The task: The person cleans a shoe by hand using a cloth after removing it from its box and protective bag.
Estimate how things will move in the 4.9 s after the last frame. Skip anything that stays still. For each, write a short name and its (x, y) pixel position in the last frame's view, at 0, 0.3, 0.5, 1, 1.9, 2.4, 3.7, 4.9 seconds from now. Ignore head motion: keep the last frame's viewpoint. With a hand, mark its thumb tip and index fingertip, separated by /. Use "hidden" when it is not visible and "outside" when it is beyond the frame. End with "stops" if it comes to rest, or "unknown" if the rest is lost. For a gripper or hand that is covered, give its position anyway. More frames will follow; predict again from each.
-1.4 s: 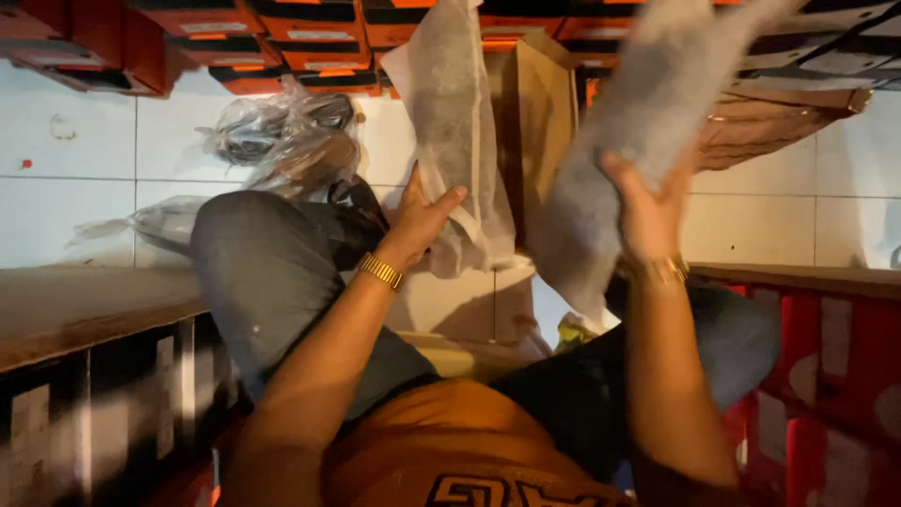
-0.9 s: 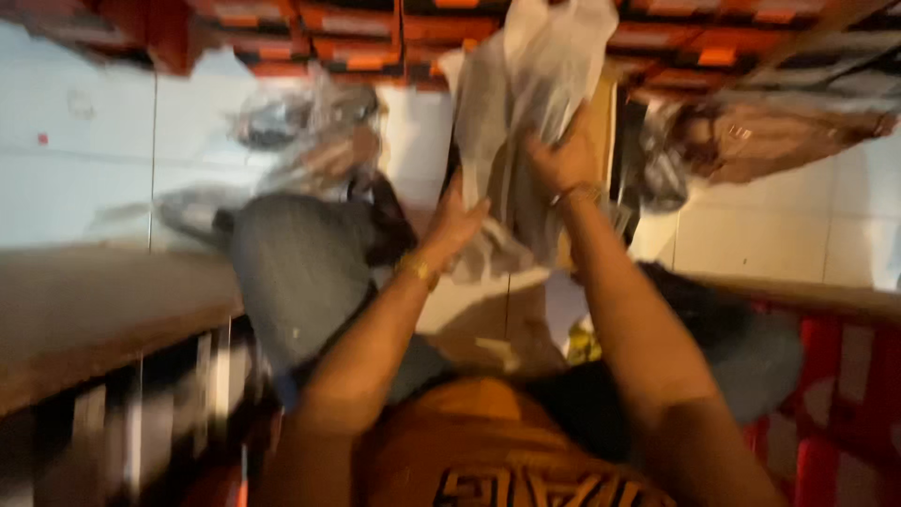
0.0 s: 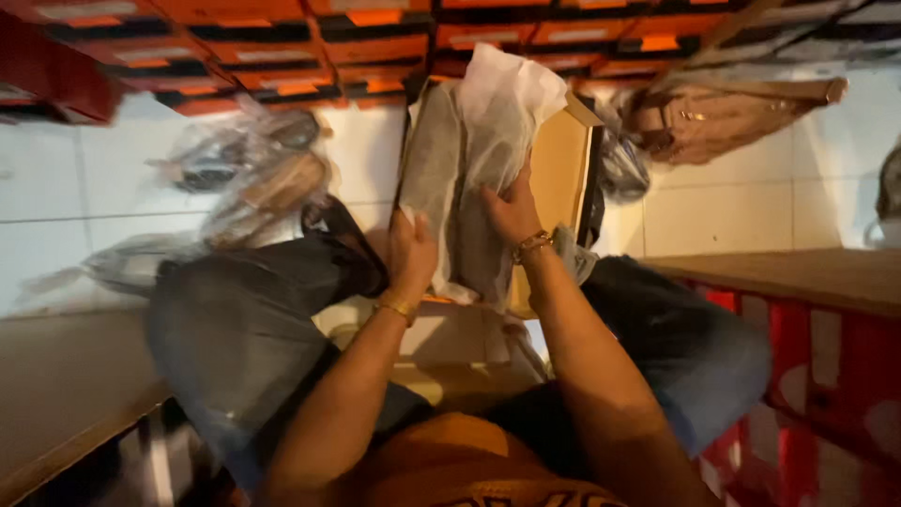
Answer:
shoe in white protective bag: (431, 176) (433, 178) (436, 174) (450, 175) (417, 182) (428, 191) (417, 192) (424, 213)
shoe in white protective bag: (498, 176) (490, 188) (492, 184) (503, 180) (479, 181) (479, 181) (473, 181) (489, 225)
open orange cardboard shoebox: (496, 194) (496, 194) (496, 194) (496, 194) (480, 187) (486, 183) (477, 183) (477, 183)
left hand: (422, 215)/(413, 218) (431, 205)/(420, 213) (434, 207)/(428, 221) (491, 154)/(492, 114) (478, 324)/(480, 304) (442, 143)/(430, 101) (470, 159)/(442, 110) (499, 317)/(496, 307)
right hand: (478, 186)/(529, 138) (473, 185)/(518, 137) (471, 177)/(517, 133) (446, 269)/(483, 220) (489, 304)/(493, 298) (480, 316)/(479, 289) (485, 177)/(490, 147) (567, 266)/(474, 253)

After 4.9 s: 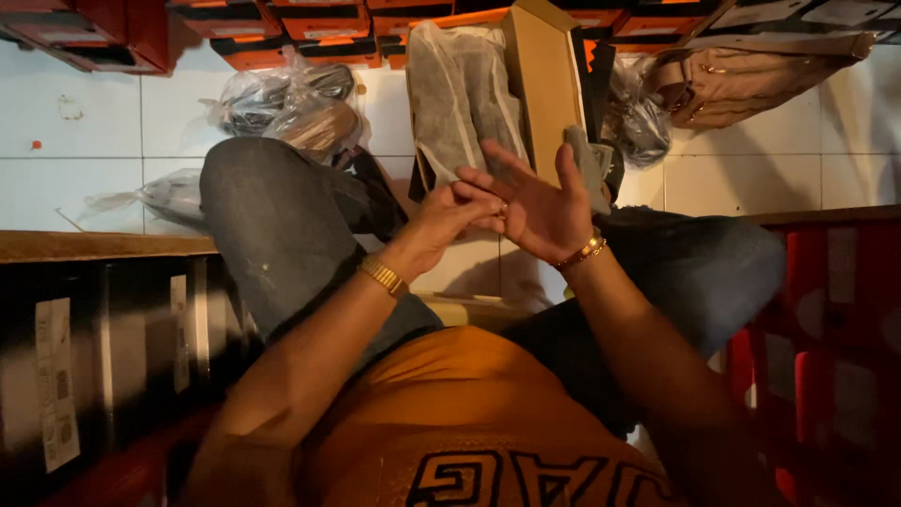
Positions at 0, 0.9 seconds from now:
left hand: (509, 212)/(508, 208) (439, 182)/(426, 183)
right hand: (574, 151)/(488, 150) (554, 162)/(606, 163)

